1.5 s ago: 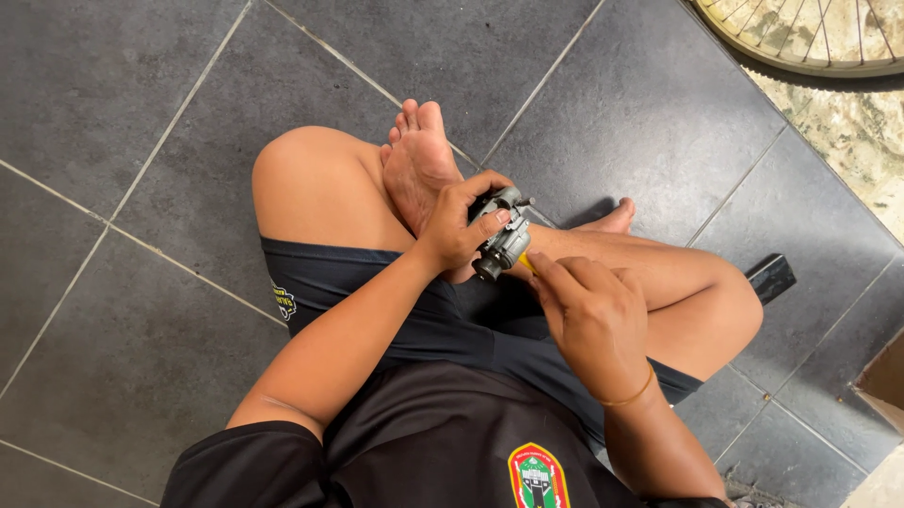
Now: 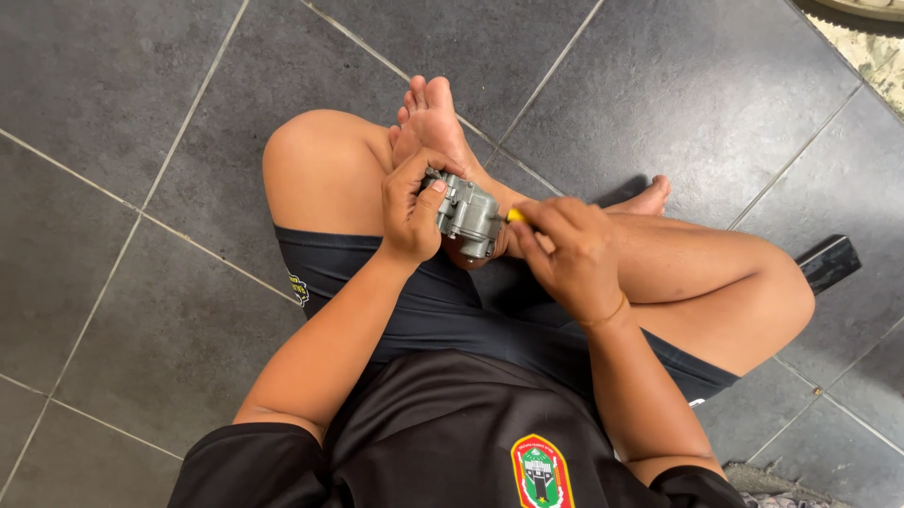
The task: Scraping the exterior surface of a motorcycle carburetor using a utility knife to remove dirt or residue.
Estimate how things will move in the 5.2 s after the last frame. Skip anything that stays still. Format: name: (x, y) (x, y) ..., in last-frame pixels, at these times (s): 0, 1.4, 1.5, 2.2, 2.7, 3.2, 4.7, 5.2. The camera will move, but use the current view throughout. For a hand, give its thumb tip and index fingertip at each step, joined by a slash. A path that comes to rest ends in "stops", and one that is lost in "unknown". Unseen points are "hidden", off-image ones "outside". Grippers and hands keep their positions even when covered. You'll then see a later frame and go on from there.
yellow utility knife: (520, 216) (520, 219) (522, 214) (518, 234) (527, 243) (516, 249) (524, 250) (525, 248)
right hand: (512, 222)/(515, 211) (511, 219)/(511, 208) (511, 219)/(513, 207) (515, 233)/(513, 223) (514, 241)/(513, 232) (508, 246)/(503, 245) (512, 246)/(510, 243) (510, 241)/(509, 239)

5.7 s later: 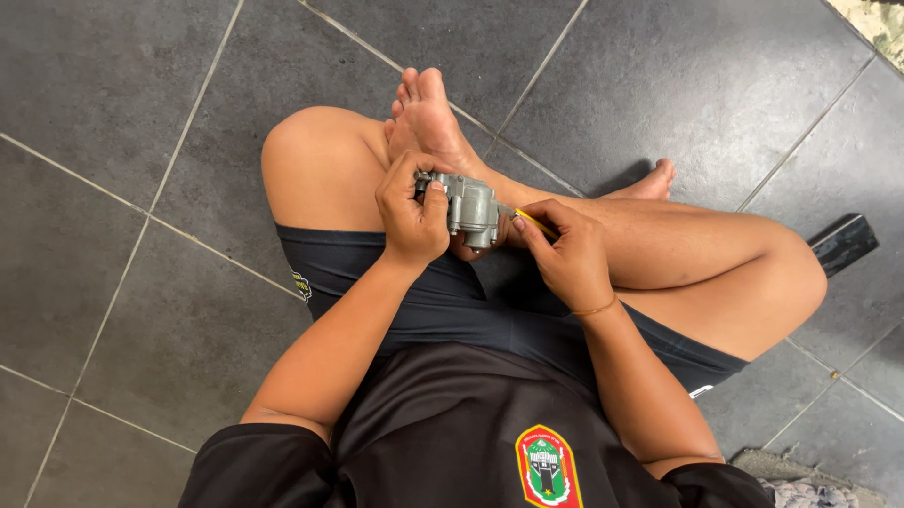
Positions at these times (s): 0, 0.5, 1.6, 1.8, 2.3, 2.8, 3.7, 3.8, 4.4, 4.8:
gray metal carburetor: (468, 207) (468, 208) (468, 201) (472, 198) (476, 198) (474, 194) (513, 161) (509, 166) (514, 162) (521, 170)
yellow utility knife: (533, 223) (524, 223) (518, 184) (530, 192) (525, 191) (527, 176) (597, 193) (587, 201) (558, 224) (578, 226)
left hand: (434, 179)/(449, 175) (437, 179)/(452, 176) (457, 196)/(457, 155) (471, 221)/(463, 157) (475, 223)/(473, 158) (477, 218)/(477, 142) (482, 117)/(540, 111) (482, 122)/(537, 113) (488, 131)/(538, 121) (501, 150)/(537, 130)
right hand: (515, 218)/(515, 214) (507, 217)/(509, 209) (516, 192)/(529, 188) (529, 189)/(541, 191) (537, 176)/(548, 197) (533, 173)/(542, 188) (580, 194)/(593, 163) (569, 200)/(581, 168) (541, 225)/(541, 189) (566, 231)/(562, 197)

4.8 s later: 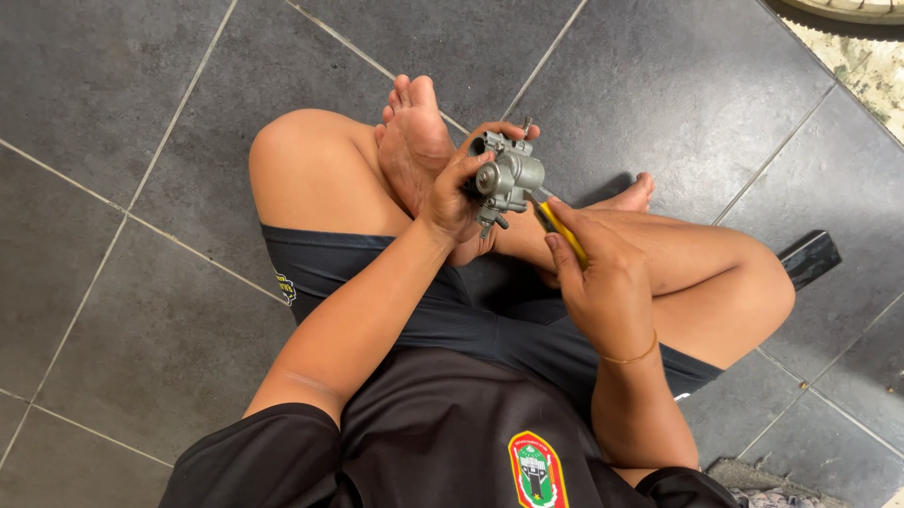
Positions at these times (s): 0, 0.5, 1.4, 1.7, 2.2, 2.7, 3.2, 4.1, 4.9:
gray metal carburetor: (507, 175) (507, 178) (511, 174) (514, 181) (514, 177) (509, 176) (502, 182) (493, 189) (491, 190)
yellow utility knife: (561, 230) (562, 230) (557, 234) (573, 239) (570, 232) (567, 230) (557, 235) (528, 256) (516, 260)
left hand: (489, 154)/(523, 137) (492, 158)/(528, 140) (494, 153)/(522, 135) (513, 163)/(528, 145) (506, 154)/(524, 137) (497, 158)/(522, 133) (475, 141)/(517, 118) (476, 160)/(507, 130) (473, 161)/(505, 132)
right hand: (549, 234)/(546, 201) (554, 233)/(551, 201) (548, 234)/(545, 200) (563, 234)/(559, 202) (560, 229)/(557, 200) (556, 229)/(552, 197) (545, 233)/(542, 201) (523, 261)/(525, 234) (516, 265)/(515, 238)

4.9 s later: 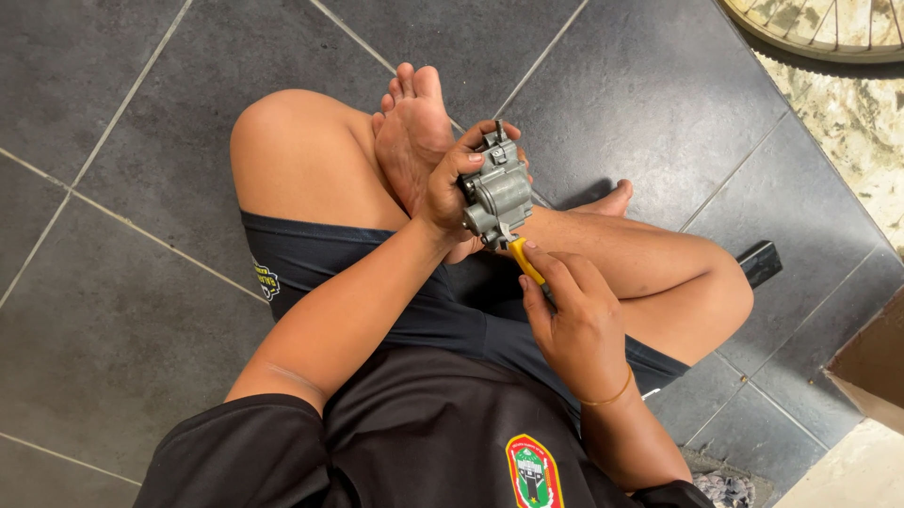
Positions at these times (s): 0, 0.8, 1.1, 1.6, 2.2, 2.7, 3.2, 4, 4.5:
gray metal carburetor: (497, 190) (497, 189) (497, 188) (496, 188) (496, 187) (495, 187) (482, 189) (468, 194) (466, 192)
yellow utility knife: (525, 262) (538, 257) (538, 254) (532, 253) (525, 250) (521, 254) (508, 257) stops
left hand: (481, 160)/(513, 133) (478, 157)/(511, 132) (478, 156)/(510, 131) (480, 156)/(512, 132) (479, 155)/(508, 131) (474, 155)/(506, 131) (461, 151)/(513, 129) (453, 152)/(512, 138) (443, 149)/(514, 134)
right hand: (525, 267)/(525, 240) (533, 267)/(533, 241) (532, 265)/(533, 239) (528, 264)/(527, 237) (530, 261)/(533, 234) (526, 265)/(528, 239) (510, 275)/(509, 245) (504, 269)/(505, 240) (512, 266)/(515, 236)

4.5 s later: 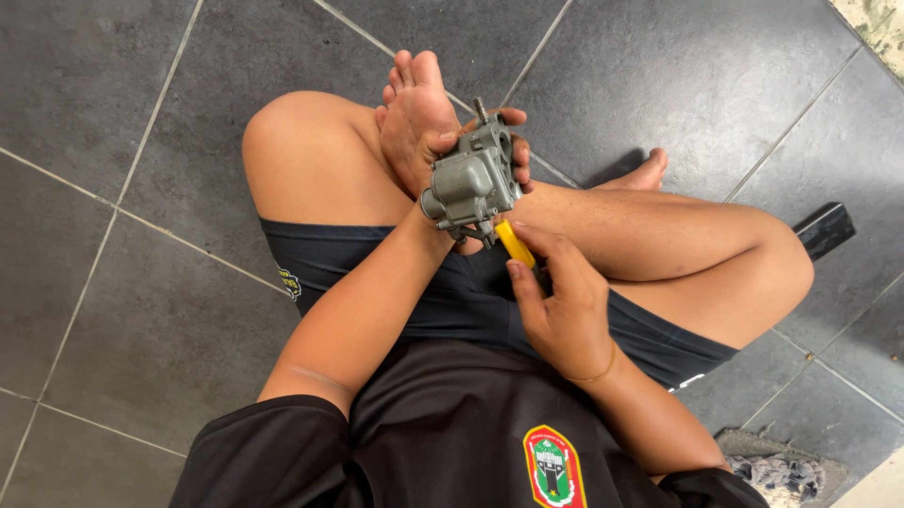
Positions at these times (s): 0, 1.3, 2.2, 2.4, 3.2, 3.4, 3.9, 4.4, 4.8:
gray metal carburetor: (473, 179) (486, 185) (485, 175) (485, 175) (488, 178) (489, 176) (493, 174) stops
yellow utility knife: (516, 247) (542, 242) (537, 218) (533, 218) (548, 215) (546, 214) (555, 214) stops
left hand: (446, 136)/(520, 113) (469, 148)/(538, 125) (466, 137)/(527, 120) (467, 137)/(526, 122) (468, 139)/(526, 120) (469, 137)/(526, 118) (472, 141)/(523, 112) (473, 144)/(522, 115) (481, 135)/(533, 118)
right hand: (516, 257)/(518, 226) (547, 244)/(535, 224) (551, 231)/(543, 206) (553, 232)/(546, 208) (565, 227)/(553, 206) (561, 225)/(550, 203) (574, 227)/(566, 206) (566, 228)/(561, 204) (570, 226)/(558, 203)

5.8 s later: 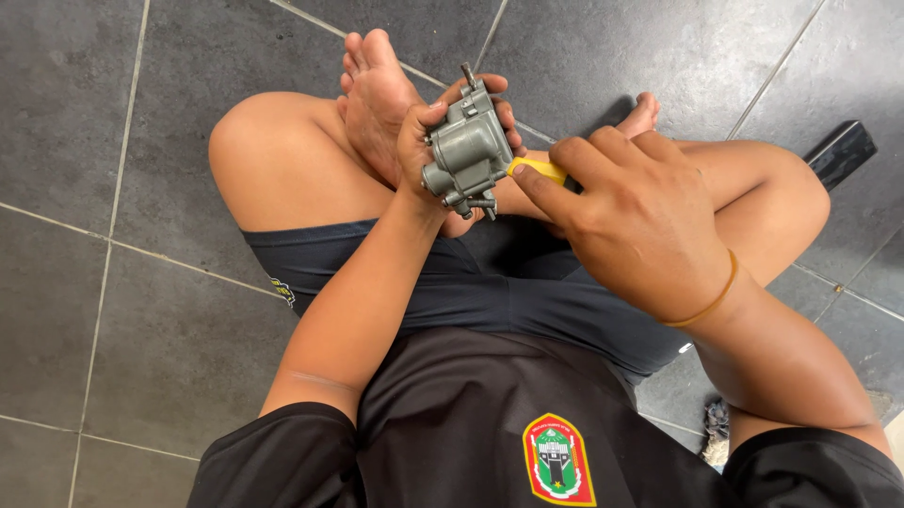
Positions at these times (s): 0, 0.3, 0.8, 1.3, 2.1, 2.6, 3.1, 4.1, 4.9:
gray metal carburetor: (469, 147) (472, 144) (474, 146) (475, 149) (471, 168) (472, 164) stops
yellow utility knife: (542, 171) (549, 164) (547, 169) (583, 145) (545, 214) (538, 210) (529, 205) stops
left hand: (443, 107)/(500, 84) (447, 106)/(502, 83) (447, 107)/(500, 83) (450, 110)/(500, 79) (447, 128)/(486, 94) (450, 127)/(479, 92) (446, 131)/(496, 88) (439, 120)/(485, 79) (441, 125)/(490, 83)
right hand: (560, 183)/(533, 169) (562, 179)/(541, 175) (576, 177)/(535, 166) (608, 144)/(568, 144) (561, 234)/(544, 198) (551, 232)/(533, 204) (547, 220)/(533, 193) (535, 220)/(526, 195) (539, 224)/(531, 197)

